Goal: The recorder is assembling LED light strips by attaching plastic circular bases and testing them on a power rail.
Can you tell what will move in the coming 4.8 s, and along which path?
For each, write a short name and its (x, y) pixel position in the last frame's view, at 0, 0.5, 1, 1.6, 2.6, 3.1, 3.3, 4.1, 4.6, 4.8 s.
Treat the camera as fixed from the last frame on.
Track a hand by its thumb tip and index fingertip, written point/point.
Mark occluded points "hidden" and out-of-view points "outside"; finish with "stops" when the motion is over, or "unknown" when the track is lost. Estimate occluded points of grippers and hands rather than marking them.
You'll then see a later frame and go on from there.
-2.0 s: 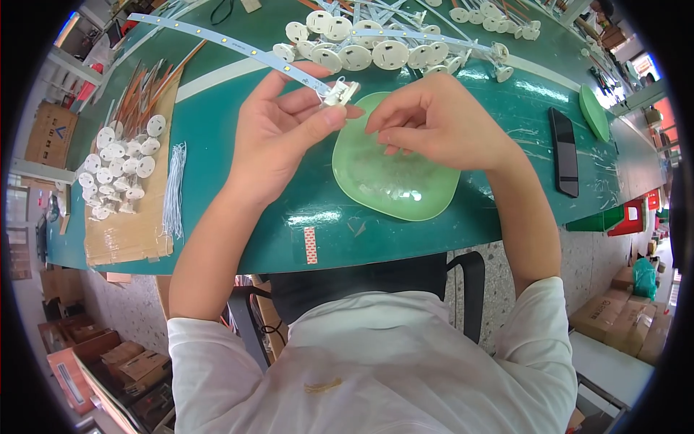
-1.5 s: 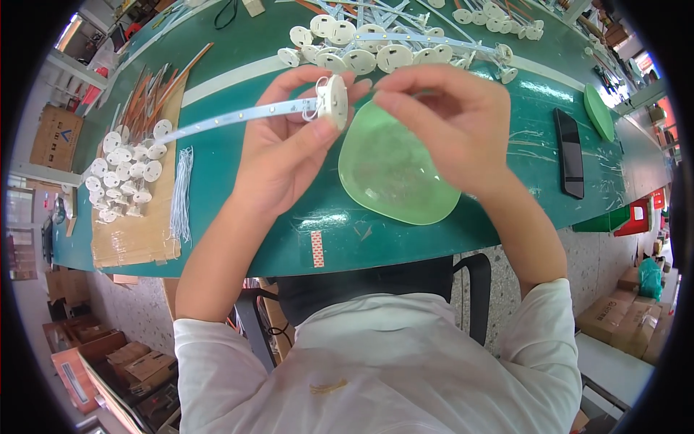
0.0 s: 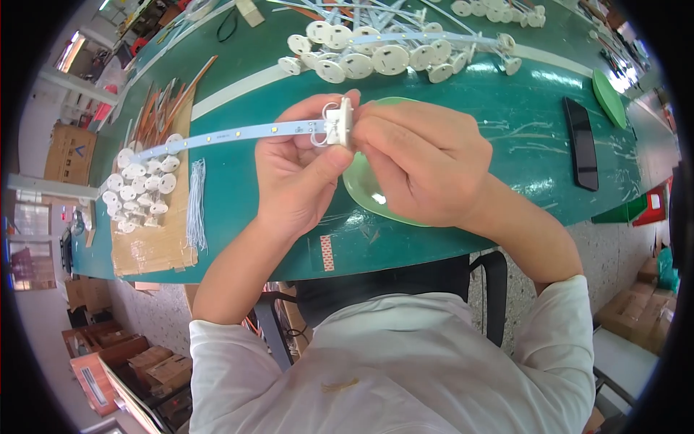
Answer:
LED strip with round white base: (247, 132) (108, 107) hidden hidden hidden hidden hidden hidden hidden hidden
LED strip with round white base: (434, 36) (434, 36) (491, 40) outside (317, 58) (327, 80) (318, 65) (243, 56) (277, 70) (286, 71)
left hand: (345, 152)/(337, 92) (116, 120)/(117, 125) (246, 50)/(230, 40) (371, 92)/(369, 56) (344, 155)/(386, 130) (366, 164)/(396, 139) (365, 129)/(380, 111) (358, 128)/(358, 91) (370, 152)/(370, 107) (368, 149)/(372, 109)
right hand: (375, 140)/(368, 131) (380, 121)/(374, 104) (434, 48)/(421, 31) outside (391, 169)/(390, 154) (409, 169)/(405, 156) (415, 146)/(414, 128) (419, 179)/(412, 166) (423, 182)/(420, 175) (433, 174)/(426, 165)

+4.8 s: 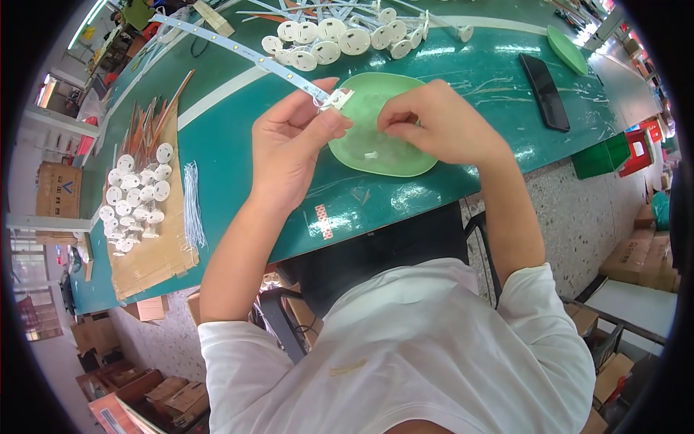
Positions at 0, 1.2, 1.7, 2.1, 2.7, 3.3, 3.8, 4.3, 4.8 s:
LED strip with round white base: (258, 59) (260, 92) (258, 92) (266, 90) (266, 91) (280, 88) (289, 85) (294, 90) (288, 90)
left hand: (338, 112)/(336, 82) (324, 122)/(323, 88) (311, 116)/(317, 83) (322, 119)/(329, 90) (319, 125)/(326, 87) (324, 121)/(334, 92) (327, 119)/(332, 103) (324, 130)/(333, 101) (335, 158)/(347, 115)
right hand: (402, 132)/(394, 126) (381, 108)/(374, 102) (367, 125)/(360, 115) (372, 126)/(368, 115) (379, 129)/(381, 121) (365, 130)/(375, 127) (365, 140)/(363, 129) (373, 134)/(371, 127) (383, 153)/(371, 146)

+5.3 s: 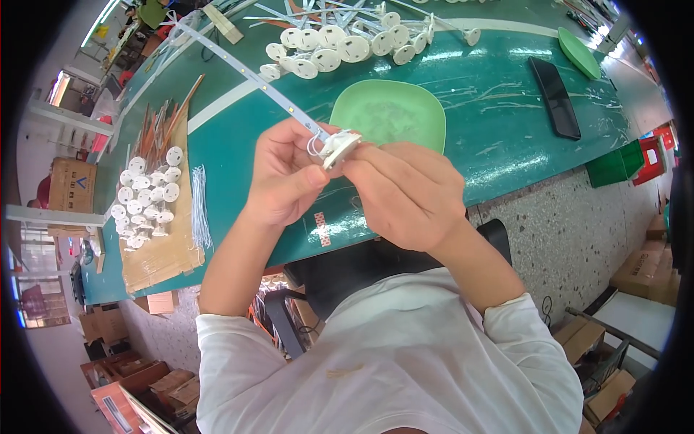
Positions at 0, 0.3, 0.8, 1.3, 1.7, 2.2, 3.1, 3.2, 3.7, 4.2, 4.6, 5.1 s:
LED strip with round white base: (269, 90) (246, 67) hidden hidden hidden hidden hidden hidden hidden hidden hidden hidden
LED strip with round white base: (434, 16) (434, 16) (434, 16) (434, 16) (434, 16) (434, 16) (336, 139) (356, 177) (311, 213) (311, 195) (225, 201) (227, 218)
left hand: (317, 175)/(335, 126) (314, 158)/(320, 121) (112, 194)/(110, 197) (264, 212)/(254, 173) (517, 325)/(537, 258) (460, 324)/(466, 294) (427, 259)/(451, 214) (411, 282)/(449, 226) (355, 277)/(405, 255) (336, 261)/(385, 243) (282, 232)/(304, 196) (336, 237)/(325, 197)
right hand: (370, 167)/(355, 161) (350, 158)/(339, 157) (555, 143)/(544, 145) (673, 219)/(666, 227) (638, 199)/(626, 198) (596, 74)/(582, 59) (445, 261)/(441, 259) (430, 271)/(424, 272) (398, 274)/(381, 271) (379, 264)/(357, 257) (414, 125)/(407, 104) (401, 155)/(393, 139)

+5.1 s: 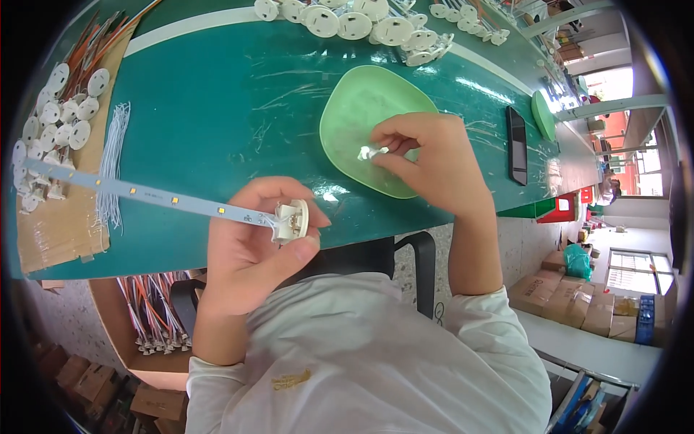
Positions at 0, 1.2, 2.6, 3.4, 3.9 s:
LED strip with round white base: (163, 197) (139, 263) outside outside outside
left hand: (320, 246)/(311, 192) (311, 230)/(305, 187) (344, 352)/(338, 253) (330, 370)/(324, 262) (352, 399)/(347, 313)
right hand: (387, 158)/(385, 140) (417, 125)/(409, 109) (368, 321)/(376, 327) (357, 332)/(372, 338) (351, 347)/(371, 355)

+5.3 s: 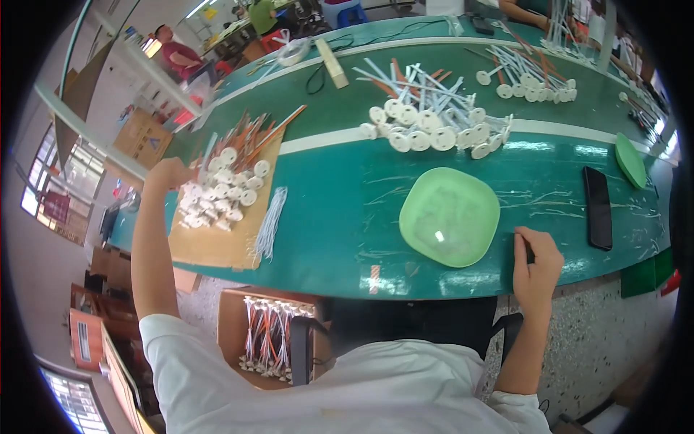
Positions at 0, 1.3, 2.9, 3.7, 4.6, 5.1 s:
LED strip with round white base: (206, 161) (191, 153) stops
LED strip with round white base: hidden hidden (384, 245) (397, 248) (280, 210) (268, 239)
left hand: (200, 171)/(185, 180) (420, 87)/(425, 81) (371, 328)/(411, 305) (376, 315)/(417, 319) (354, 251)/(369, 232) (370, 258)/(364, 225)
right hand: (529, 237)/(527, 233) (534, 251)/(527, 254) (401, 339)/(405, 335) (409, 330)/(414, 330) (476, 211)/(472, 198) (466, 215)/(463, 210)

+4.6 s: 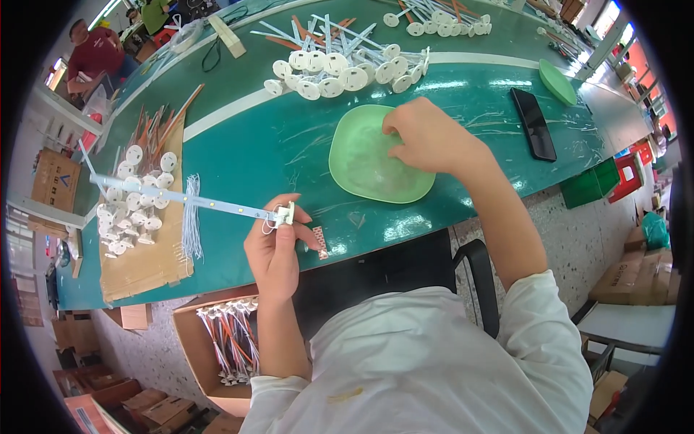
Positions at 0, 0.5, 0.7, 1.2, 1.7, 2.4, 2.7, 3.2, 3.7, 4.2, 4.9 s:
LED strip with round white base: (193, 200) (190, 238) (194, 225) (301, 318) (314, 309) (280, 301) (272, 308) (286, 280) (256, 251) (175, 183) hidden
left hand: (288, 220)/(298, 195) (307, 224)/(290, 189) (307, 222)/(290, 189) (376, 358)/(349, 261) (368, 354)/(362, 263) (381, 313)/(361, 250) (383, 310)/(363, 259) (363, 315)/(371, 261) (338, 282)/(336, 230) (237, 231)/(261, 203) (103, 118)/(106, 100)
right hand: (406, 146)/(399, 135) (398, 151)/(393, 147) (401, 143)/(399, 142) (389, 292)/(391, 285) (388, 300)/(400, 301) (393, 297)/(396, 293) (390, 296)/(388, 293) (377, 292)/(377, 293) (364, 273)/(363, 269) (348, 258)/(345, 250) (451, 154)/(450, 150)

